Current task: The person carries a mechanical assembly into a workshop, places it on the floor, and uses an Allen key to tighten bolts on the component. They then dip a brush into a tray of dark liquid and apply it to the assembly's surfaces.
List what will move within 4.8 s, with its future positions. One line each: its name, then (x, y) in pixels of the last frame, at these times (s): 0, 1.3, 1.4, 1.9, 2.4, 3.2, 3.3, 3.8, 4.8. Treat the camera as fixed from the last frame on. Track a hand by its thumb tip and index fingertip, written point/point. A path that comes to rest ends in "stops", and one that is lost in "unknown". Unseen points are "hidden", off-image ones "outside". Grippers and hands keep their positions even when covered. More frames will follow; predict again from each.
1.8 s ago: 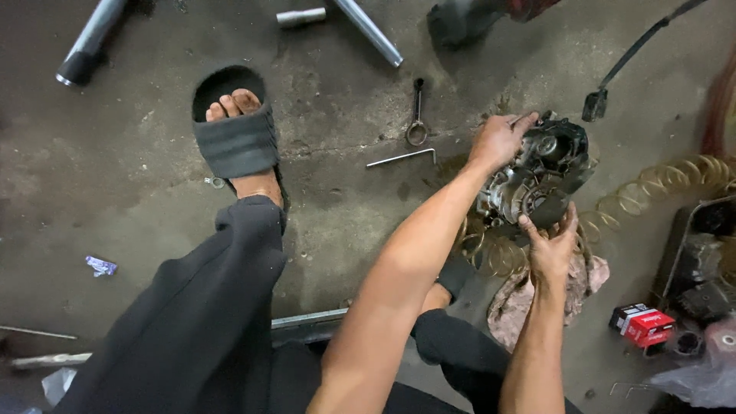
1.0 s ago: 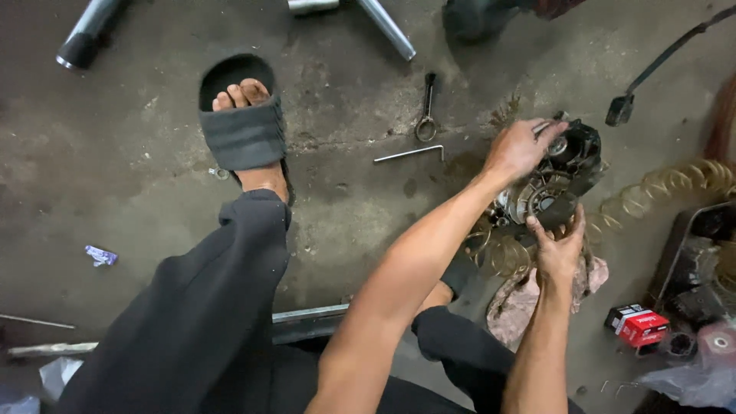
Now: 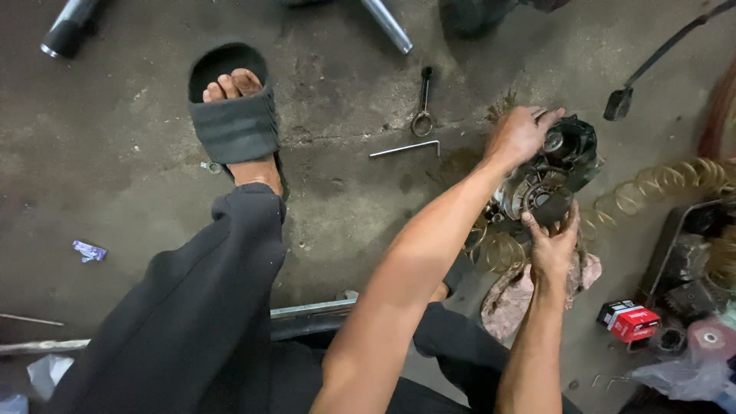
air blow gun with coiled hose: (534, 118) (500, 200) (492, 198) (488, 205) (479, 198) (520, 179) (525, 173) (534, 156) (420, 202)
left hand: (557, 114)/(549, 123) (527, 210)/(510, 205) (519, 205)/(499, 204) (510, 213)/(498, 203) (508, 198)/(482, 212) (540, 178)/(536, 172) (545, 172)/(544, 166) (558, 156)/(555, 150) (457, 191)/(441, 186)
right hand: (522, 212)/(577, 201) (528, 216)/(571, 200) (527, 215)/(572, 200) (528, 215)/(572, 200) (528, 214)/(573, 203) (529, 218)/(578, 211) (529, 218)/(577, 212) (524, 218)/(573, 213) (519, 196)/(563, 192)

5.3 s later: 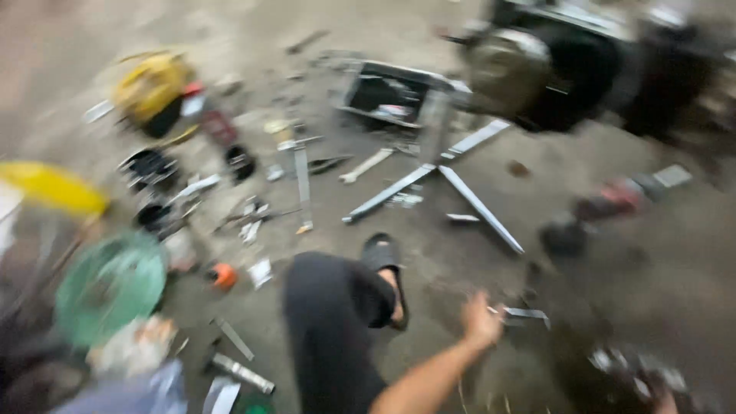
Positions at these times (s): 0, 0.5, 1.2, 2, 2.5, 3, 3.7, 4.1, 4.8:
metal engine crankcase cover: (638, 377) (555, 313) (430, 218) (370, 191) (361, 137) (371, 142) (370, 123) (367, 126) (376, 134)
air blow gun with coiled hose: (492, 313) (464, 325) (464, 325) hidden hidden hidden hidden hidden hidden
green-handled pliers: (328, 164) (328, 164) (328, 164) (328, 164) (328, 164) (328, 164) (342, 125) (353, 143) (391, 191)
left hand: (504, 307)/(485, 295) (504, 288)/(488, 281) (375, 181)/(394, 190) (338, 178)/(382, 182) (252, 129)/(255, 136) (325, 174)/(325, 160) (332, 122)/(351, 131) (347, 143)/(356, 159) (378, 208)/(374, 212)

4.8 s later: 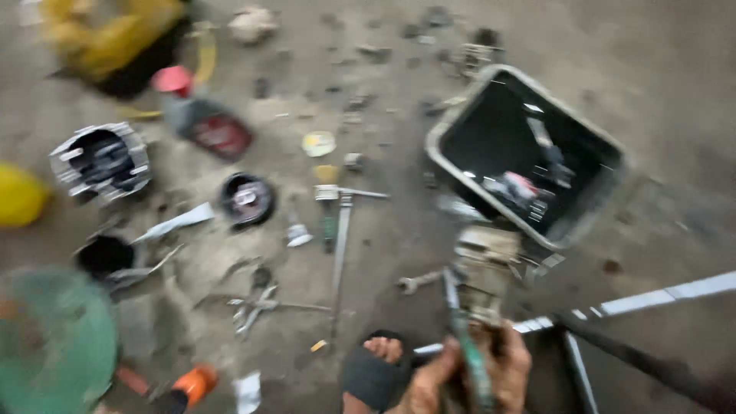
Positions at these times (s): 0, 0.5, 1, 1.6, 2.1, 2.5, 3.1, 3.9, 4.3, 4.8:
metal engine crankcase cover: (485, 279) (488, 256) (486, 268) (486, 265) (483, 263) (482, 259) (479, 264) (520, 241) (556, 246) (575, 249)
green-handled pliers: (466, 339) (351, 302) (343, 283) stops
small black plug cap: (461, 263) (461, 250) (443, 259) (444, 260) (439, 259) (436, 261) (440, 261) (422, 218) hidden hidden
rectangular metal tray of dark liquid: (526, 155) (526, 155) (526, 155) (526, 155) (526, 155) (526, 155) (526, 155) (526, 155) (522, 140) (501, 158)
left hand: (438, 362)/(429, 348) (359, 309)/(344, 292) (434, 263)/(426, 275) (437, 260)/(435, 257) (445, 269)/(437, 253) (438, 272)/(432, 249) (429, 247)/(431, 278) (442, 219)/(437, 214) (489, 189)/(488, 150) (450, 221)/(451, 206)
right hand: (478, 326)/(478, 330) (486, 295)/(487, 298) (468, 306)/(469, 306) (474, 310)/(479, 311) (470, 308)/(483, 312) (476, 306)/(486, 298) (477, 308)/(489, 306) (517, 279)/(530, 295) (555, 272)/(556, 276) (574, 275)/(575, 287)

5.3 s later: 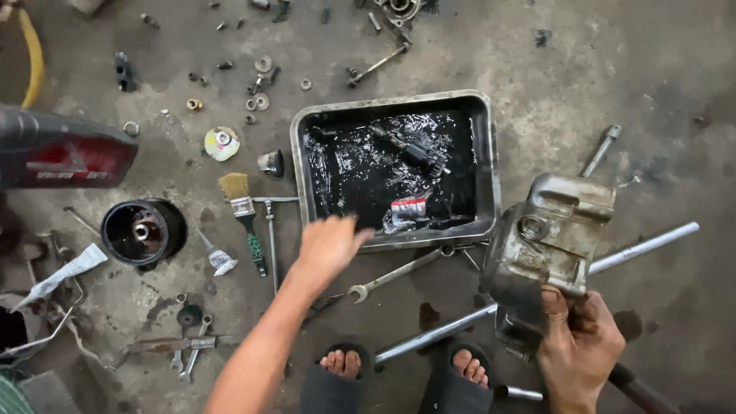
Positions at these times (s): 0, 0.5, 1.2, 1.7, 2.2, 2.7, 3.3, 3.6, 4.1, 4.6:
metal engine crankcase cover: (549, 253) (545, 213) (527, 213) (517, 210) (464, 179) (458, 178) (472, 184) (477, 182) (457, 178) (451, 175)
green-handled paintbrush: (245, 219) (245, 219) (245, 219) (245, 219) (245, 219) (243, 209) (326, 194) (337, 192) (319, 190) (404, 156)
left hand: (373, 231)/(351, 227) (365, 174)/(372, 151) (363, 186)/(356, 190) (368, 199)/(377, 190) (334, 200)/(344, 194) (255, 243)/(225, 222) (321, 196)/(317, 180) (349, 197)/(348, 189) (333, 193)/(333, 187) (425, 161)/(426, 160)
right hand: (549, 288)/(552, 308) (580, 237)/(573, 243) (569, 213)/(558, 216) (560, 205)/(550, 210) (514, 150)/(504, 150) (514, 138)/(500, 141) (541, 156)/(522, 163) (516, 158)/(528, 162) (486, 168)/(517, 176) (476, 169)/(487, 145)

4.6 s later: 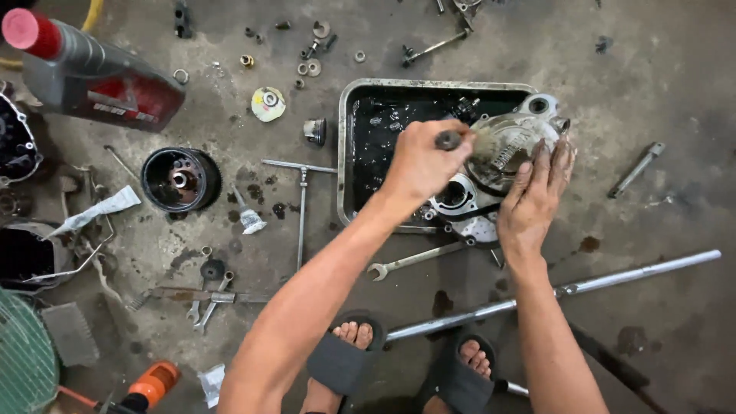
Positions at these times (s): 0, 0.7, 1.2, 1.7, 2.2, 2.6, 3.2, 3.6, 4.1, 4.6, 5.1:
metal engine crankcase cover: (500, 167) (503, 167) (496, 167) (494, 165) (487, 161) (479, 160) (467, 158) (478, 158) (471, 162) (464, 162) (456, 164)
green-handled paintbrush: (462, 140) (449, 167) (390, 154) (412, 149) (419, 132) (415, 140) (389, 167) (428, 153) (367, 136) (371, 168) (363, 161)
left hand: (485, 147)/(484, 147) (456, 185)/(460, 176) (395, 153)/(400, 160) (423, 140)/(430, 148) (431, 127)/(434, 125) (433, 137)/(432, 130) (401, 161)/(401, 161) (437, 156)/(435, 159) (378, 141)/(378, 139) (386, 170)/(386, 164) (379, 164)/(381, 162)
right hand: (528, 164)/(542, 142) (495, 165)/(505, 143) (468, 170)/(481, 147) (483, 168)/(483, 147) (467, 169)/(483, 138) (458, 168)/(480, 137) (431, 198)/(460, 157) (416, 203)/(446, 166) (411, 200)/(431, 163) (405, 198)/(414, 163) (407, 196)/(418, 166)

